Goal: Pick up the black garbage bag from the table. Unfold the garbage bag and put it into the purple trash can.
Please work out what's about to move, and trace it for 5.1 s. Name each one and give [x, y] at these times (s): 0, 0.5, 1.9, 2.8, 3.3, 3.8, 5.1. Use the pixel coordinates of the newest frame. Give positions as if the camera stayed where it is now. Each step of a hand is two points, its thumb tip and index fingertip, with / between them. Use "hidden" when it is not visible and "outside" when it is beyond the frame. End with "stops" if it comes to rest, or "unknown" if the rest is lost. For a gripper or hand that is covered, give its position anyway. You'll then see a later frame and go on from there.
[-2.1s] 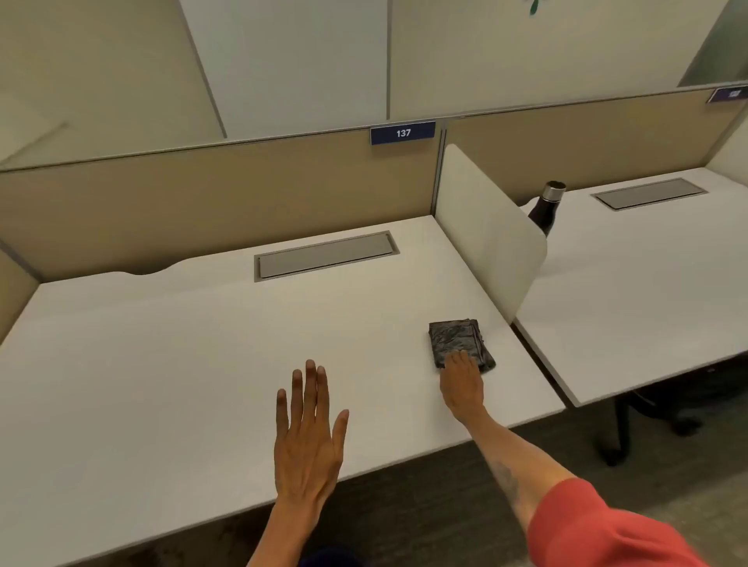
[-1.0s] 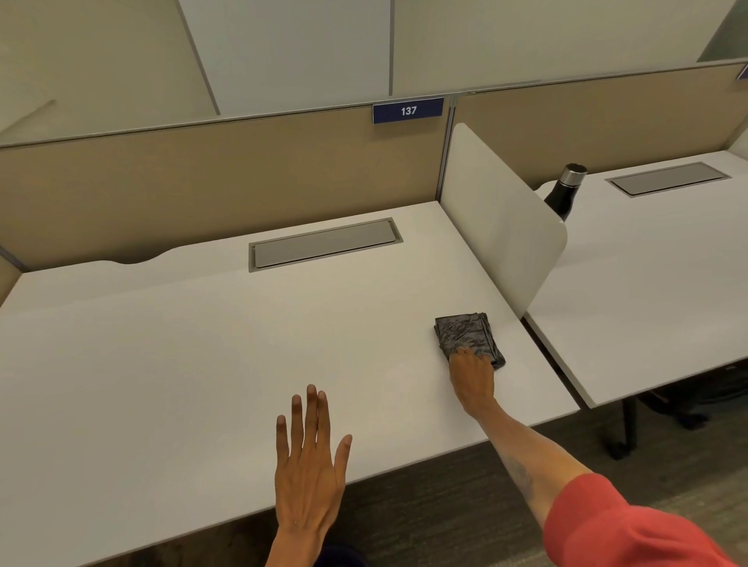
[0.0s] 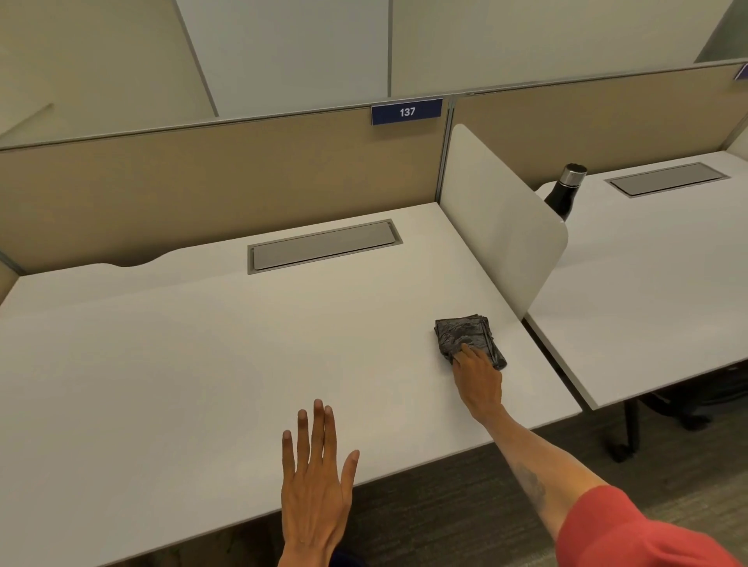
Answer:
black garbage bag: [469, 340] [476, 345] outside outside outside outside outside
left hand: [356, 449]/[325, 416] [353, 464]/[320, 426] outside outside outside outside outside
right hand: [461, 359]/[461, 355] [471, 346]/[479, 339] outside outside outside outside outside

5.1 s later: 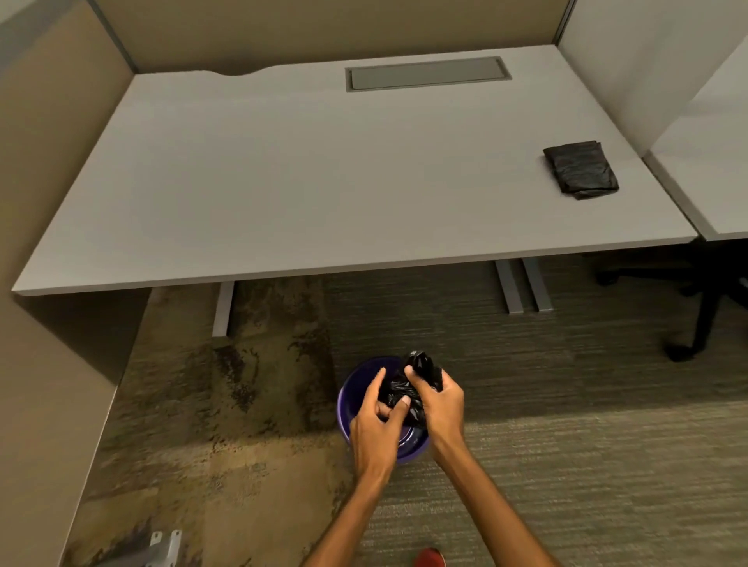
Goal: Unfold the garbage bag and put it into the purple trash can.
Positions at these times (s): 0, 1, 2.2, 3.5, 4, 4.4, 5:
black garbage bag: [407, 389] [391, 422] [393, 405] [380, 419] [382, 427] [401, 400] [401, 387]
left hand: [406, 398]/[388, 370] [392, 406]/[399, 417] [379, 427]/[378, 420] [318, 425]/[291, 428] [321, 447]/[305, 401] [340, 433]/[319, 391] [341, 393]/[301, 353]
right hand: [406, 371]/[409, 366] [395, 421]/[390, 429] [414, 412]/[408, 409] [455, 452]/[452, 411] [449, 436]/[461, 405] [459, 447]/[480, 407] [475, 413]/[510, 380]

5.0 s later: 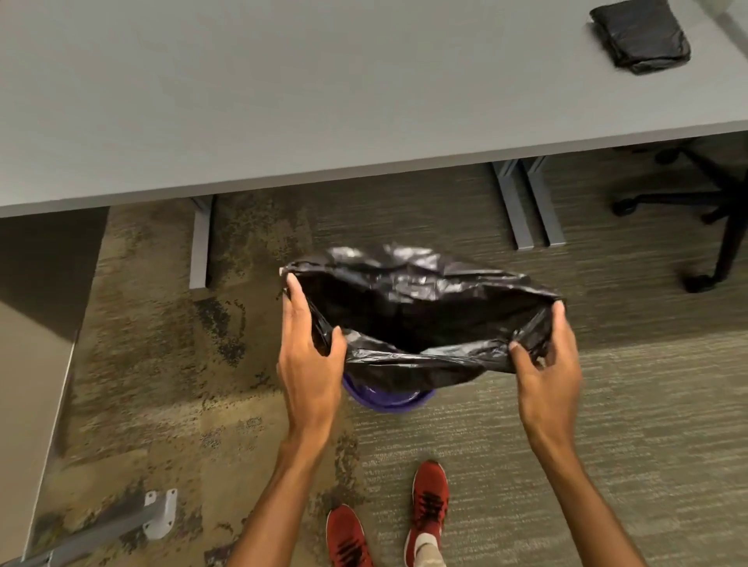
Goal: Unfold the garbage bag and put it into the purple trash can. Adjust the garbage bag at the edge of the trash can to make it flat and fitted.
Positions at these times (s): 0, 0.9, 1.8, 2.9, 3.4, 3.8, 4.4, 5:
black garbage bag: [418, 318] [414, 345] [399, 339] [389, 362] stops
left hand: [341, 330]/[284, 277] [352, 384]/[313, 329] [346, 355]/[345, 337] [352, 385]/[323, 364] [353, 411]/[329, 382] [343, 400]/[327, 371] [333, 354]/[320, 344] [339, 345]/[329, 333]
right hand: [512, 346]/[559, 304] [476, 384]/[506, 343] [458, 347]/[456, 325] [440, 383]/[440, 379] [444, 401]/[441, 395] [444, 388]/[441, 380] [439, 367]/[451, 353] [438, 359]/[436, 343]

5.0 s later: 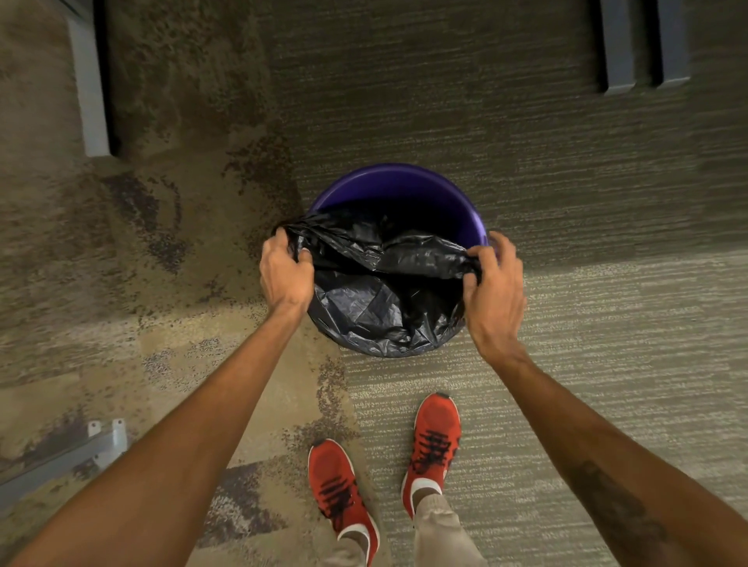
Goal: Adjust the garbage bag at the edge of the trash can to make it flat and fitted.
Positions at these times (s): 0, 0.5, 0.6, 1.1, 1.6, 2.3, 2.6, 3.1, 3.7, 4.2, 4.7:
black garbage bag: [386, 284] [395, 284] [395, 284] [389, 284] [393, 278] [392, 276] [391, 270] [389, 265] [391, 260] [391, 259] [390, 266]
left hand: [302, 249]/[284, 228] [305, 252]/[292, 223] [302, 253]/[289, 221] [308, 235]/[302, 211] [324, 211]/[314, 205] [321, 196]/[304, 205] [329, 186]/[323, 179] [339, 176]/[334, 176] [351, 166]/[344, 163] [354, 163]/[351, 169] [330, 182]/[333, 183]
right hand: [473, 275]/[471, 248] [499, 260]/[505, 247] [499, 253]/[501, 243] [469, 260]/[466, 233] [471, 230]/[477, 211] [452, 215]/[451, 206] [450, 203]/[445, 198] [444, 194]/[441, 194] [453, 174]/[450, 176] [447, 178]/[448, 177] [425, 170]/[425, 174]

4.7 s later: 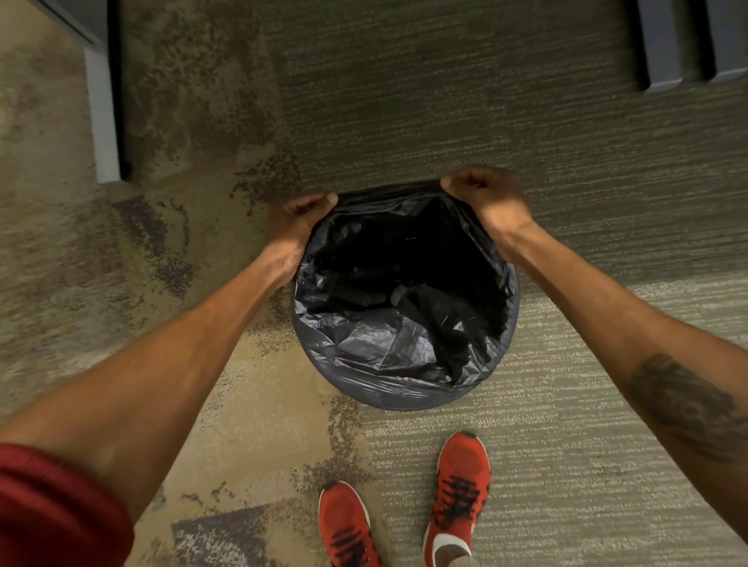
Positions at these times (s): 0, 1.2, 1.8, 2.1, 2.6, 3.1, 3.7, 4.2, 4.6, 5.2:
left hand: [335, 201]/[338, 203] [314, 247]/[340, 270] [295, 282]/[314, 289] [297, 303]/[326, 303] [306, 345]/[327, 336] [325, 366]/[345, 355] [345, 389]/[347, 378] [344, 379]/[349, 365] [295, 330]/[317, 327] [314, 334]/[335, 331]
right hand: [443, 185]/[443, 190] [476, 223]/[452, 246] [502, 258]/[480, 267] [515, 273]/[484, 273] [515, 326]/[484, 321] [454, 391]/[447, 395] [440, 393]/[439, 376] [438, 387]/[433, 368] [513, 306]/[477, 308] [477, 312]/[467, 303]

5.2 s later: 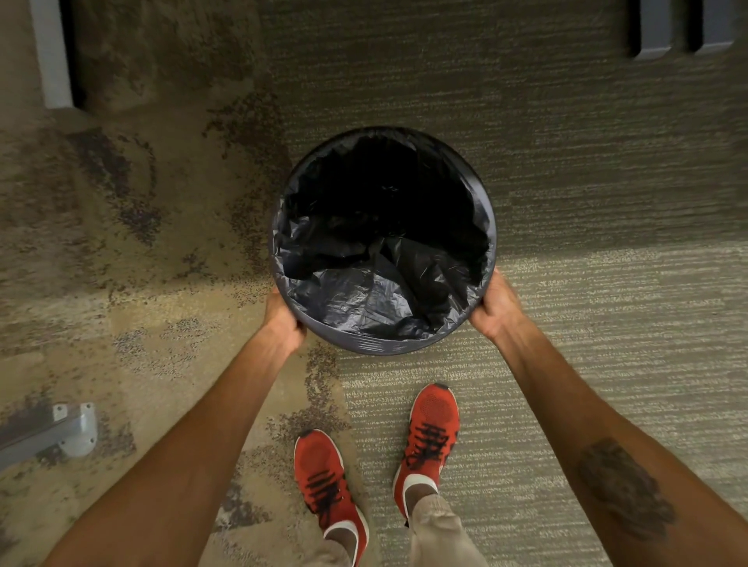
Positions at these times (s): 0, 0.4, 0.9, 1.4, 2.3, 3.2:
black garbage bag: [383, 240] [383, 239] [385, 242] [385, 241] [280, 224] [51, 239]
purple trash can: [383, 240] [383, 240] [383, 240] [383, 240] [287, 223] [67, 235]
left hand: [296, 279]/[317, 278] [244, 216]/[255, 216] [388, 316]/[358, 261] [388, 276]/[360, 239] [207, 305]/[179, 276] [7, 311]/outside
right hand: [461, 262]/[451, 255] [520, 214]/[514, 204] [388, 292]/[396, 251] [392, 234]/[388, 210] [374, 271]/[373, 240] [152, 259]/[153, 230]

